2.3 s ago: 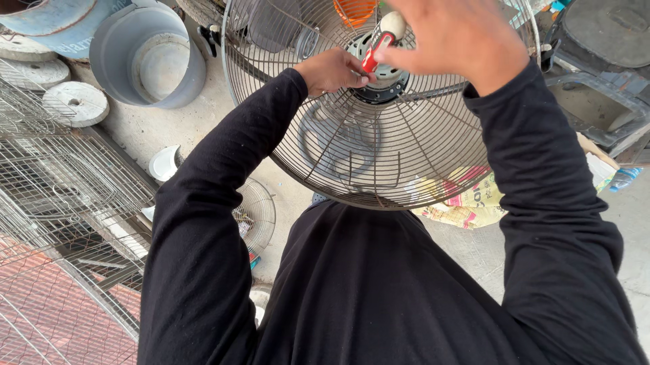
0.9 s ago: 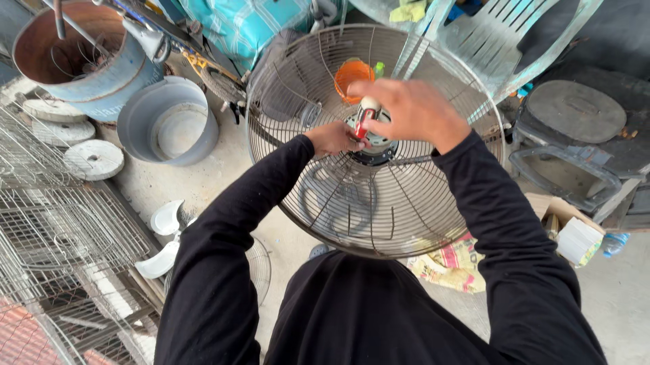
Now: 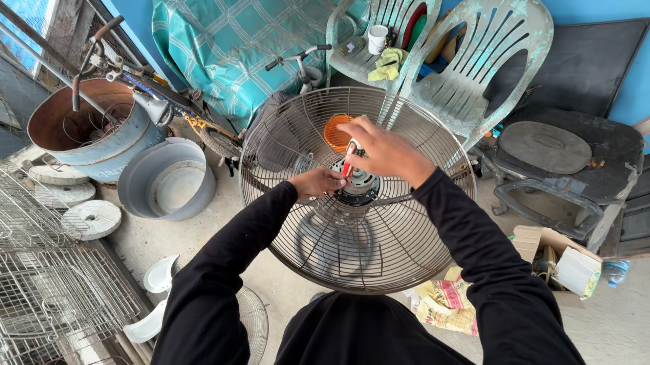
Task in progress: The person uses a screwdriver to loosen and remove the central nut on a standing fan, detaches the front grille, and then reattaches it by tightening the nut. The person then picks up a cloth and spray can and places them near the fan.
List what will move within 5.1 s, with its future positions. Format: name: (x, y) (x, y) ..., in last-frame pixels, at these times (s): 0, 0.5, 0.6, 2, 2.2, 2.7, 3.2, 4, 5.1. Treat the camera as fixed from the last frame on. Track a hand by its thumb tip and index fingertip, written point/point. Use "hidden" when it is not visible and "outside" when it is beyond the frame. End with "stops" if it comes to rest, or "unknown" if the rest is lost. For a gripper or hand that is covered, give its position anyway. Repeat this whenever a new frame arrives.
right hand: (349, 156)/(352, 131) (349, 159)/(362, 141) (349, 161)/(365, 138) (348, 166)/(359, 144) (348, 165)/(363, 144) (347, 166)/(361, 145) (346, 169)/(360, 147) (348, 167)/(359, 146) (349, 163)/(366, 147)

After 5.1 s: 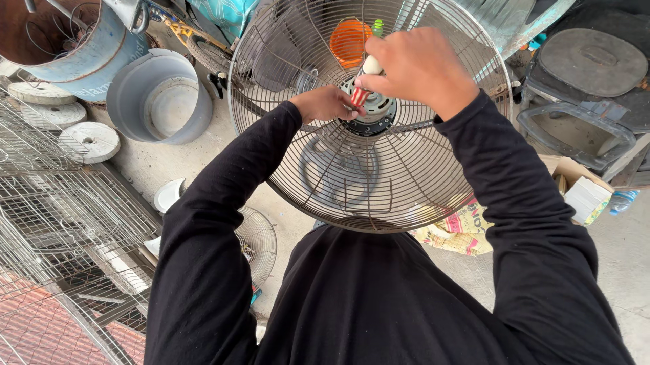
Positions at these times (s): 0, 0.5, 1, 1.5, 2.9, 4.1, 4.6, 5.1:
right hand: (361, 84)/(384, 62) (370, 79)/(371, 63) (359, 85)/(377, 60) (368, 78)/(363, 47) (359, 80)/(379, 56) (362, 85)/(369, 56) (365, 94)/(365, 58) (360, 87)/(379, 62)

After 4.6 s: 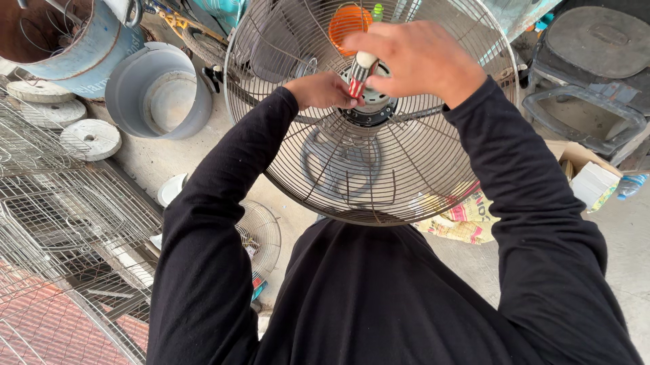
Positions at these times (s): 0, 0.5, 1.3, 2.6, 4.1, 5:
left hand: (356, 106)/(362, 104) (355, 107)/(362, 104) (353, 103)/(358, 101) (362, 93)/(363, 60) (348, 98)/(346, 102) (368, 91)/(355, 70)
right hand: (363, 82)/(362, 43) (359, 75)/(377, 48) (360, 72)/(376, 46) (358, 67)/(379, 47) (373, 71)/(384, 52) unknown

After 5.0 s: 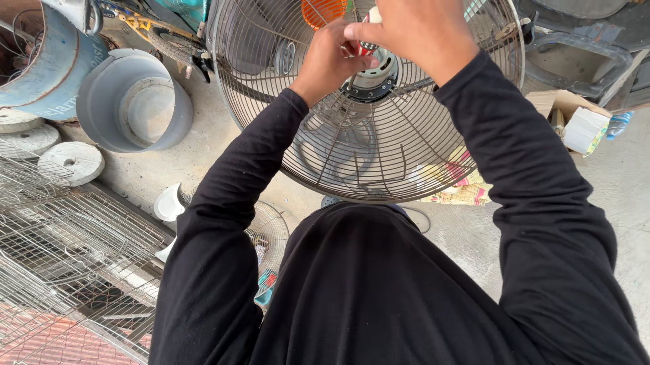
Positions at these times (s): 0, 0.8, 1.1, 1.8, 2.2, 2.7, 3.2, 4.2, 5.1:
screwdriver with red and white handle: hidden (365, 29) (371, 31) (376, 23) (429, 18) (430, 12) (428, 13) (425, 16) (429, 20)
left hand: (376, 62)/(360, 41) (371, 56)/outside (373, 56)/(365, 19) (383, 55)/(374, 29) (432, 51)/(414, 29) (430, 46)/(412, 25) (430, 44)/(416, 21) (433, 44)/(413, 25) (430, 50)/(425, 15)

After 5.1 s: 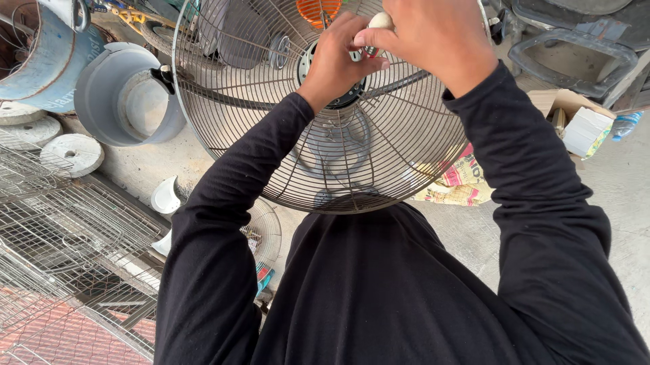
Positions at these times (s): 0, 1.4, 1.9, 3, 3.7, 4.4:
screwdriver with red and white handle: (376, 35) (371, 36) (375, 27) (381, 40) (375, 50) (357, 48)
left hand: (385, 63)/(376, 29) (385, 62)/(378, 13) (371, 54)/(362, 3) (334, 99)/(356, 90) (326, 93)/(354, 95) (335, 93)/(357, 87)
right hand: (367, 39)/(401, 21) (360, 32)/(382, 12) (374, 32)/(392, 15) (385, 42)/(395, 19) (377, 58)/(394, 28) (346, 53)/(352, 20)

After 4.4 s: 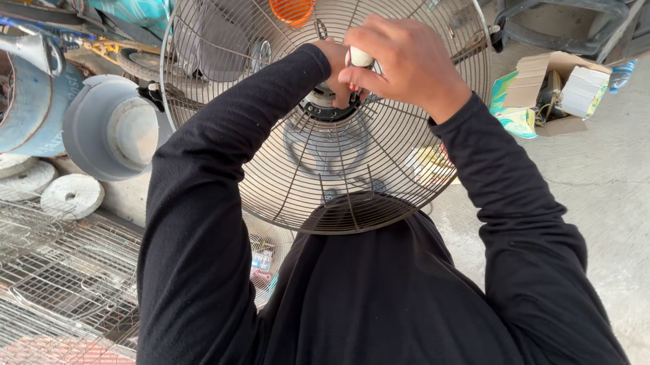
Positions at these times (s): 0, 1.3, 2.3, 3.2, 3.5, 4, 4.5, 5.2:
screwdriver with red and white handle: (357, 69) (362, 49) (363, 54) (374, 52) (375, 50) (374, 57) (366, 67) (372, 57)
right hand: (347, 75)/(348, 42) (362, 59)/(350, 19) (364, 55)/(353, 25) (354, 51)/(372, 4) (360, 50)/(363, 21) (353, 61)/(371, 27) (368, 58)/(351, 27) (372, 53)/(370, 19)

